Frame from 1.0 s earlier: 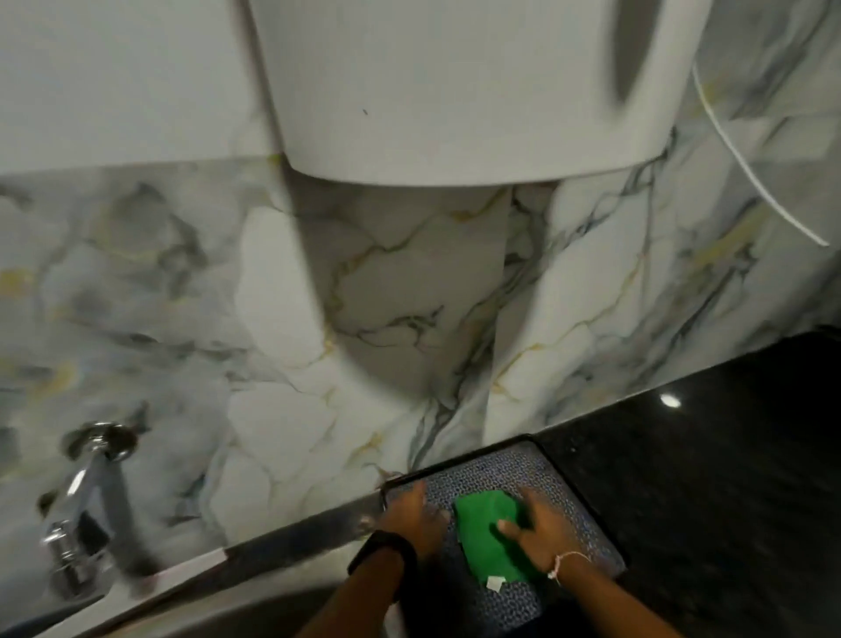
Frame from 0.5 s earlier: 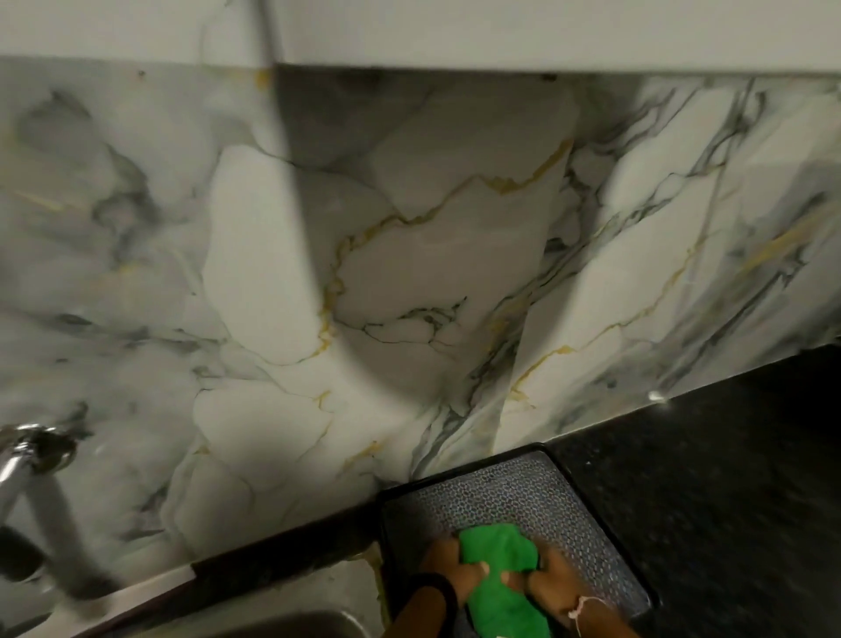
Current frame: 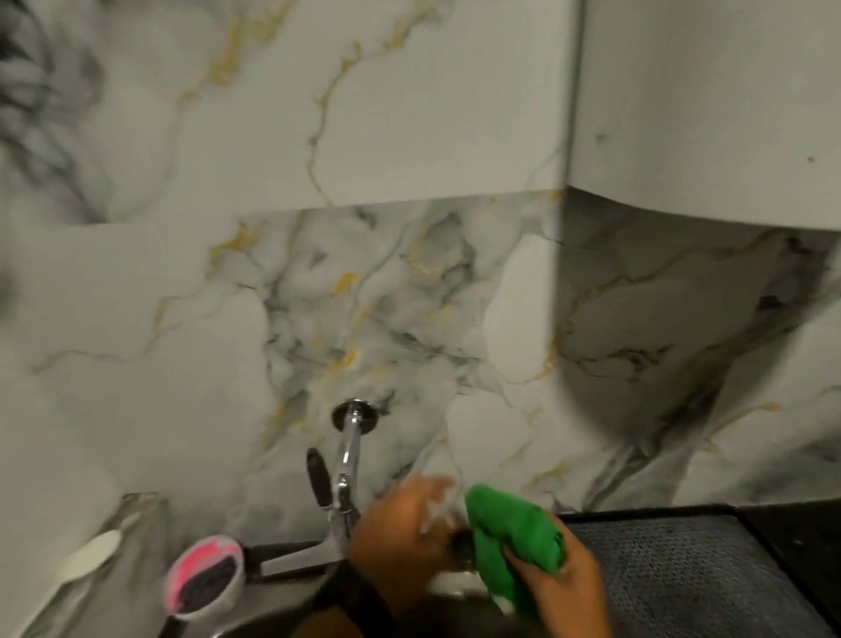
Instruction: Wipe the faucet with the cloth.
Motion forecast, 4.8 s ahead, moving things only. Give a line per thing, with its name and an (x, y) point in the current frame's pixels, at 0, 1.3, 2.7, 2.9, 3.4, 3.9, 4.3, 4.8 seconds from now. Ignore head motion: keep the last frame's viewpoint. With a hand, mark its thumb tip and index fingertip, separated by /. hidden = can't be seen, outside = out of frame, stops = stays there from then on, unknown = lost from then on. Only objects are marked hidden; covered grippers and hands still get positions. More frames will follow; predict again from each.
green cloth: (511, 542) (345, 444) (366, 461) (348, 452) (344, 460) (331, 492) (341, 475) (348, 504)
left hand: (447, 515)/(459, 483) (308, 313)/(323, 265) (304, 315)/(316, 266) (303, 314)/(316, 265) (305, 313)/(317, 264) (296, 312)/(306, 261) (307, 314)/(320, 264) (304, 315)/(316, 266)
right hand: (495, 541)/(496, 526) (310, 463)/(326, 444) (378, 435)/(354, 438) (350, 408)/(348, 414) (331, 479)/(347, 425) (355, 462)/(319, 474) (297, 505)/(305, 463) (322, 563)/(301, 544)

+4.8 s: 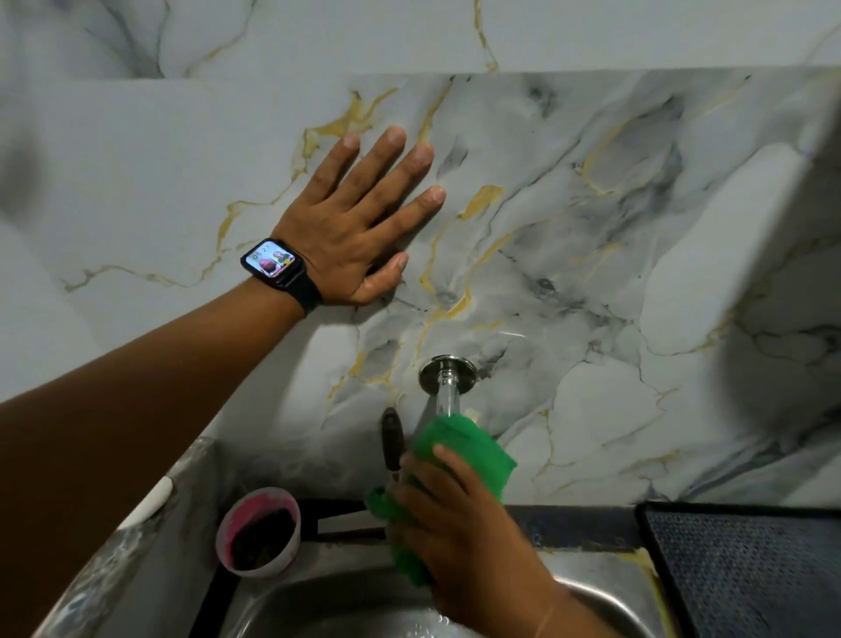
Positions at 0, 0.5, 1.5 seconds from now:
green cloth: (447, 484) (441, 499) outside
left hand: (407, 242)/(437, 171) (399, 237)/(431, 167) (592, 522)/(597, 408)
right hand: (416, 550)/(389, 524) (450, 457)/(441, 451) outside/(640, 616)

